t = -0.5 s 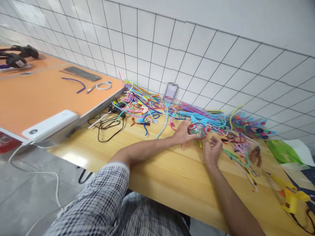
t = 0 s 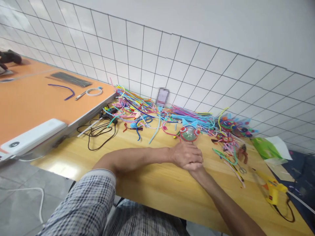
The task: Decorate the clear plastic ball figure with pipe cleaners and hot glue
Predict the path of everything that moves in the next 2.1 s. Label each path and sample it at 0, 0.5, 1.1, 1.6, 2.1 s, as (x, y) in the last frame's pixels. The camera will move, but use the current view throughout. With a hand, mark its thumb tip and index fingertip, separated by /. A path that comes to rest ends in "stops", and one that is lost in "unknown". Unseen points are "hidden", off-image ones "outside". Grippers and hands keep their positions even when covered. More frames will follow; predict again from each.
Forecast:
left hand: (204, 170)/(199, 165) (217, 197)/(209, 198) (175, 113)/(173, 117) (179, 112)/(180, 110) unknown

